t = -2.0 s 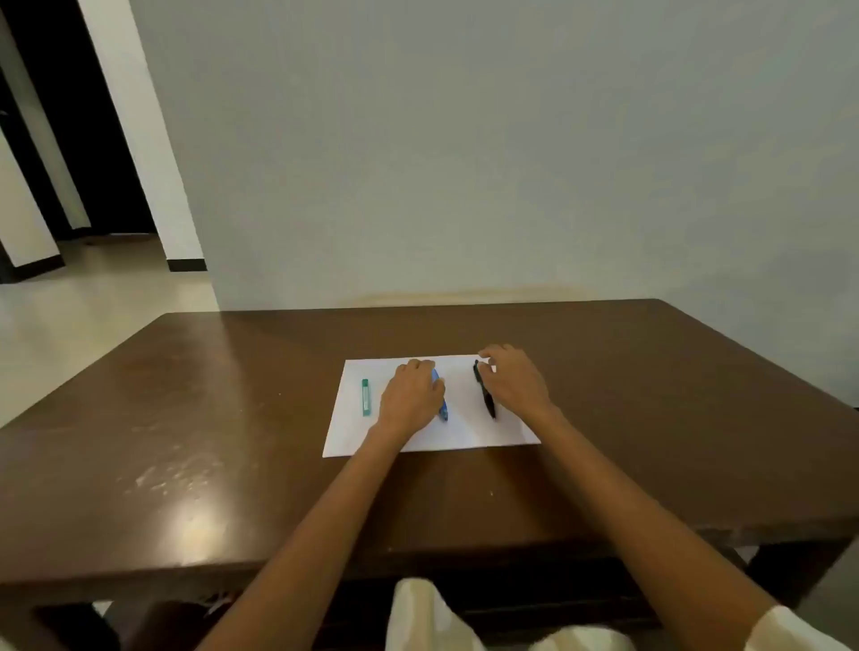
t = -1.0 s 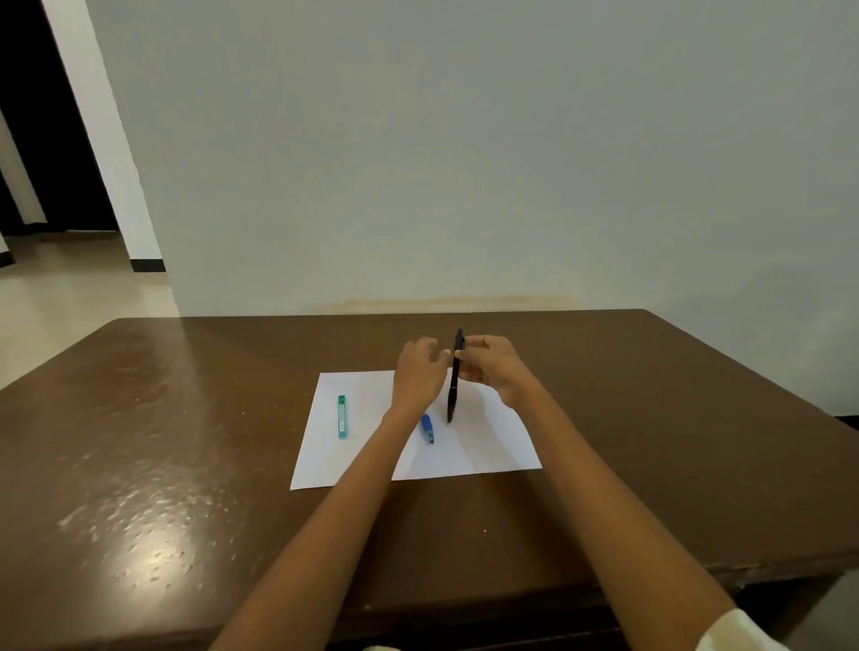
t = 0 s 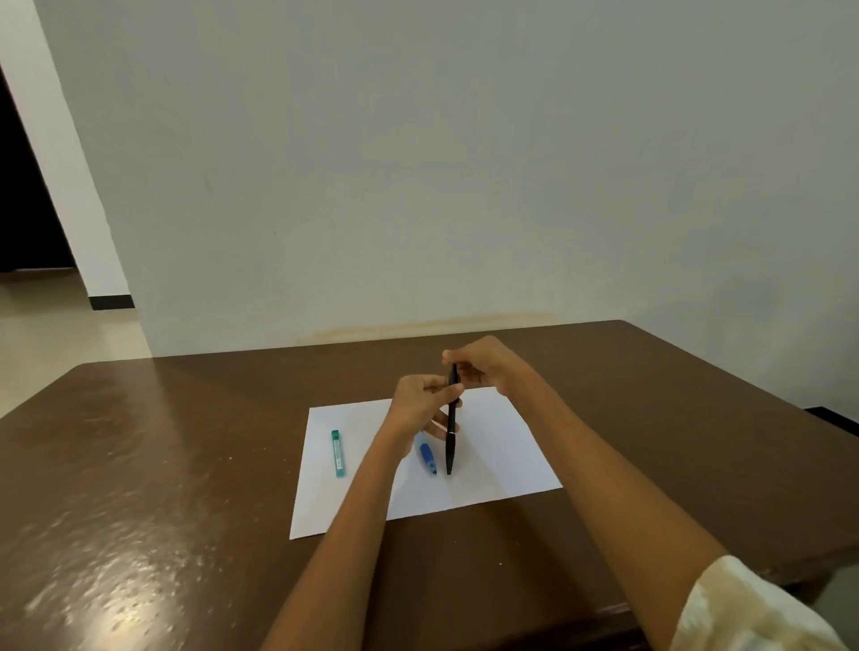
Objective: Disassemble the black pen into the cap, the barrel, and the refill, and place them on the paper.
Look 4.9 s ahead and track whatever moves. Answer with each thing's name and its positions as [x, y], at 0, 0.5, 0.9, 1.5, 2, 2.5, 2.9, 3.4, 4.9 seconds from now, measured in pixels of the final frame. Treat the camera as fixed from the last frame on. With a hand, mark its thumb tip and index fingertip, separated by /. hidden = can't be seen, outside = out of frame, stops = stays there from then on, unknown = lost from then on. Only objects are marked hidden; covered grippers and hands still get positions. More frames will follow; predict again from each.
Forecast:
black mechanical pencil: [451, 419] [444, 416] [437, 409] [444, 413] [451, 417] [454, 417] [452, 417] [458, 412] [480, 435]
small black pencil cap: [452, 369] [459, 383] [464, 393] stops
tiny pencil eraser plug: hidden hidden hidden hidden hidden [480, 365] [473, 382] hidden [472, 381]
left hand: [460, 387]/[459, 386] [454, 379]/[454, 381] [442, 374]/[440, 374] [449, 378]/[445, 376] [458, 380]/[450, 377] [459, 381]/[455, 381] [456, 380]/[451, 380] [457, 376]/[452, 378] [338, 430]/[319, 432]
right hand: [445, 357]/[443, 365] [442, 360]/[442, 371] [464, 384]/[463, 387] [450, 360]/[449, 374] [447, 363]/[450, 372] [485, 363]/[489, 376] [472, 380]/[486, 383] [451, 395]/[452, 390] [365, 416]/[368, 420]

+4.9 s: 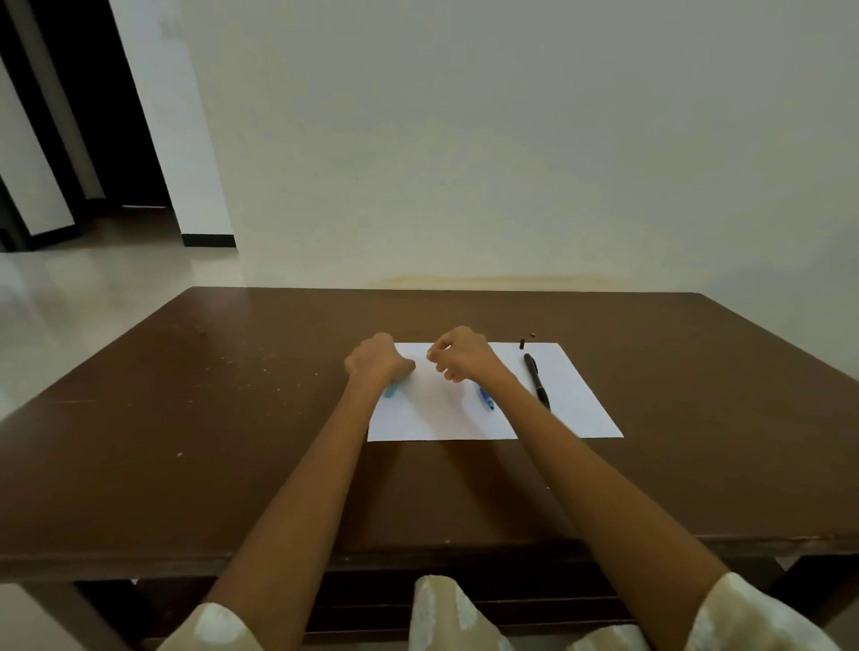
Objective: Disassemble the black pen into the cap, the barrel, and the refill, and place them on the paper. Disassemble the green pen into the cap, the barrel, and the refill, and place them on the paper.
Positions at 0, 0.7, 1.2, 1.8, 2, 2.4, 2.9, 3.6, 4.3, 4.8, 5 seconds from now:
translucent green lead tube: [392, 387] [380, 349] [382, 361] [370, 355] [371, 355] [384, 348] [403, 338] [428, 348] [410, 352] [411, 353] [403, 349]
small green cap: hidden [385, 324] [391, 333] [387, 351] [387, 351] [390, 363] stops
left hand: [406, 362]/[389, 362] [387, 325]/[386, 330] [392, 336]/[393, 339] [372, 326]/[370, 331] [373, 326]/[371, 332] [384, 324]/[383, 331] [417, 336]/[420, 329] [431, 347]/[441, 342] [424, 351]/[427, 344] [428, 354]/[425, 345] [419, 350]/[418, 350]
right hand: [431, 352]/[433, 356] [392, 323]/[391, 331] [396, 325]/[395, 334] [385, 343]/[391, 346] [384, 344]/[393, 346] [418, 300]/[406, 312] [460, 322]/[425, 316] [462, 331]/[429, 320] [459, 333]/[426, 325] stops

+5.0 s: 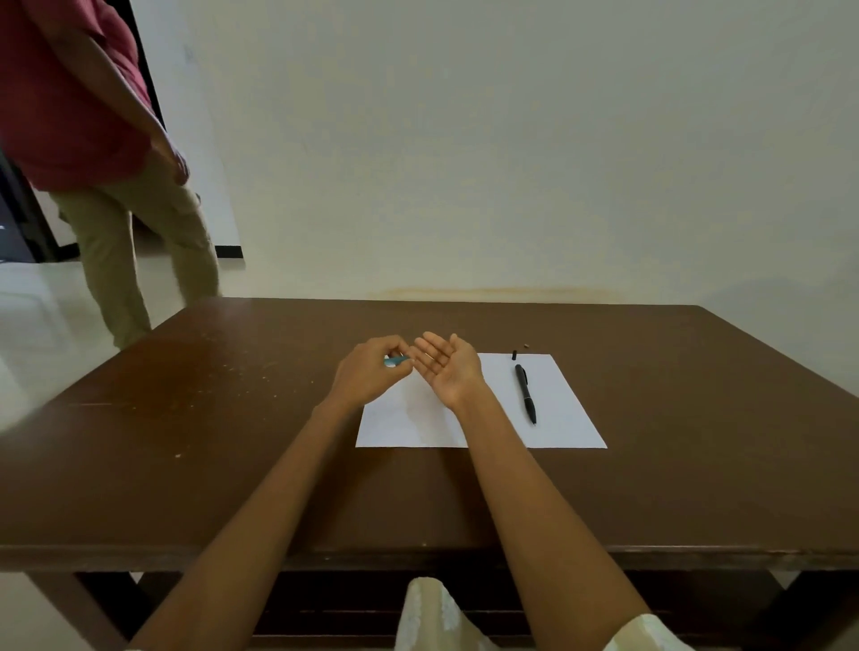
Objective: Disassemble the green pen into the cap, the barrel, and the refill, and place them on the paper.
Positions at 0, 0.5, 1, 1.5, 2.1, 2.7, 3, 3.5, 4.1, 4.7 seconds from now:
translucent green lead tube: [395, 358] [381, 356] [391, 360] [391, 369] [386, 375] [374, 371] [379, 372] [392, 378] [382, 351] [382, 356]
left hand: [411, 360]/[410, 359] [398, 349]/[401, 353] [406, 356]/[407, 353] [404, 368]/[409, 363] [383, 376]/[403, 359] [360, 371]/[387, 350] [374, 374]/[397, 348] [382, 374]/[401, 360] [365, 351]/[382, 349] [388, 358]/[391, 352]
right hand: [448, 338]/[419, 338] [404, 352]/[402, 359] [416, 350]/[414, 359] [430, 351]/[428, 365] [441, 352]/[443, 364] [442, 352]/[440, 366] [438, 350]/[437, 363] [432, 349]/[430, 362] [426, 365]/[425, 375] [428, 344]/[423, 349]

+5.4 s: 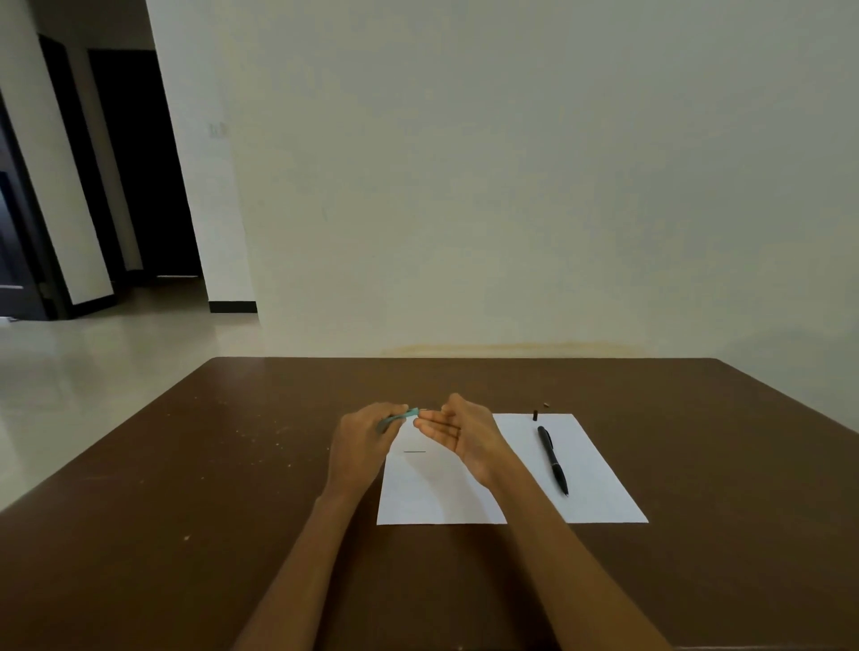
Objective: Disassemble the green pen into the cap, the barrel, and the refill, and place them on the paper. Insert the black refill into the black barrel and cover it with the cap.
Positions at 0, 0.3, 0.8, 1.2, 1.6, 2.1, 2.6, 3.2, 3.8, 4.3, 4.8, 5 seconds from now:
tiny pencil eraser plug: [546, 405] [546, 405] [546, 405] [546, 405] [546, 405] [546, 405] [546, 405] [542, 407] [526, 401] [506, 436] stops
translucent green lead tube: [400, 416] [400, 417] [402, 416] [400, 419] [400, 421] [401, 417] [434, 382] [448, 385] [379, 394] [393, 400] [382, 399] [385, 397]
left hand: [412, 421]/[404, 405] [410, 420]/[403, 410] [413, 420]/[404, 415] [414, 421]/[404, 418] [404, 424]/[401, 421] [405, 422]/[406, 413] [441, 382]/[439, 378] [455, 386]/[452, 381] [386, 394]/[379, 388] [399, 402]/[394, 396] [388, 400]/[383, 396] [390, 400]/[385, 395]
right hand: [439, 405]/[427, 411] [437, 404]/[425, 411] [437, 402]/[428, 411] [428, 409]/[421, 416] [429, 416]/[423, 420] [437, 411]/[433, 405] [558, 386]/[543, 395] [544, 404]/[550, 405] [529, 394]/[529, 399] [507, 429]/[511, 428] [437, 408]/[434, 411] [403, 411]/[404, 409]

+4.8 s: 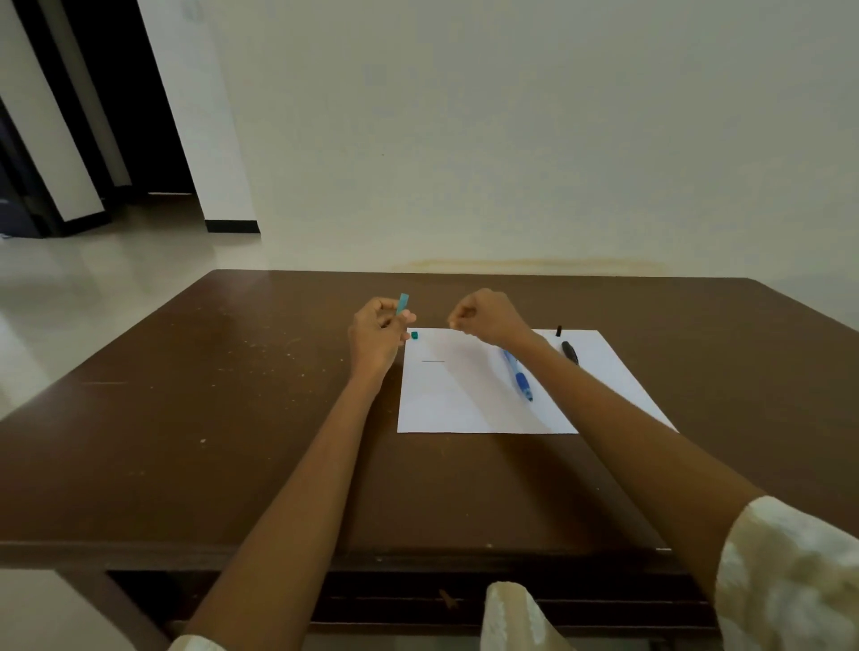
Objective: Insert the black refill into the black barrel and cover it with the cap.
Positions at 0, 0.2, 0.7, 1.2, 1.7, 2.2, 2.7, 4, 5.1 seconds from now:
translucent green lead tube: [400, 309] [402, 307] [402, 306] [413, 308] [419, 309] [419, 313] [455, 373] [438, 327] [444, 338]
small green cap: [415, 336] [415, 336] [425, 312] [425, 294] [426, 297] [424, 302] [446, 378] [430, 321] [438, 330]
left hand: [406, 310]/[400, 306] [408, 309]/[402, 305] [408, 308]/[404, 304] [415, 310]/[410, 302] [418, 310]/[418, 306] [417, 313]/[421, 311] [411, 308]/[419, 313] [423, 339]/[424, 334] [417, 351]/[421, 344]
right hand: [457, 320]/[453, 324] [421, 323]/[421, 321] [424, 306]/[426, 310] [431, 294]/[425, 286] [430, 296]/[424, 291] [431, 303]/[421, 294] [411, 323]/[405, 321] [443, 327]/[450, 332] [446, 351]/[435, 346]

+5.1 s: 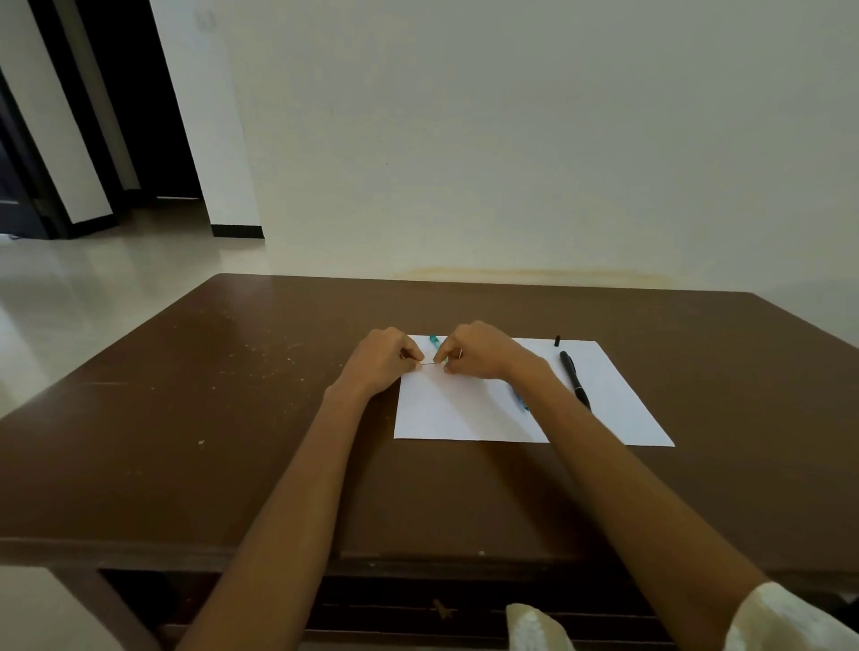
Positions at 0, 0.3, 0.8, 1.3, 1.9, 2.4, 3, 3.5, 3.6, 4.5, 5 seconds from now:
left hand: [415, 359]/[420, 352] [416, 356]/[418, 352] [419, 367]/[418, 360] [437, 377]/[427, 364] [434, 378]/[431, 364] [435, 379]/[436, 367] [435, 378]/[432, 366] [436, 377]/[428, 358] [437, 377]/[428, 359] [573, 351]/[551, 339] [581, 359]/[563, 356]
right hand: [444, 360]/[434, 354] [445, 357]/[432, 354] [459, 360]/[424, 355] [462, 363]/[439, 352] [460, 361]/[444, 357] [461, 361]/[446, 359] [461, 359]/[446, 358] [429, 357]/[437, 362] [427, 361]/[436, 365] [575, 312]/[573, 315] [592, 314]/[590, 315]

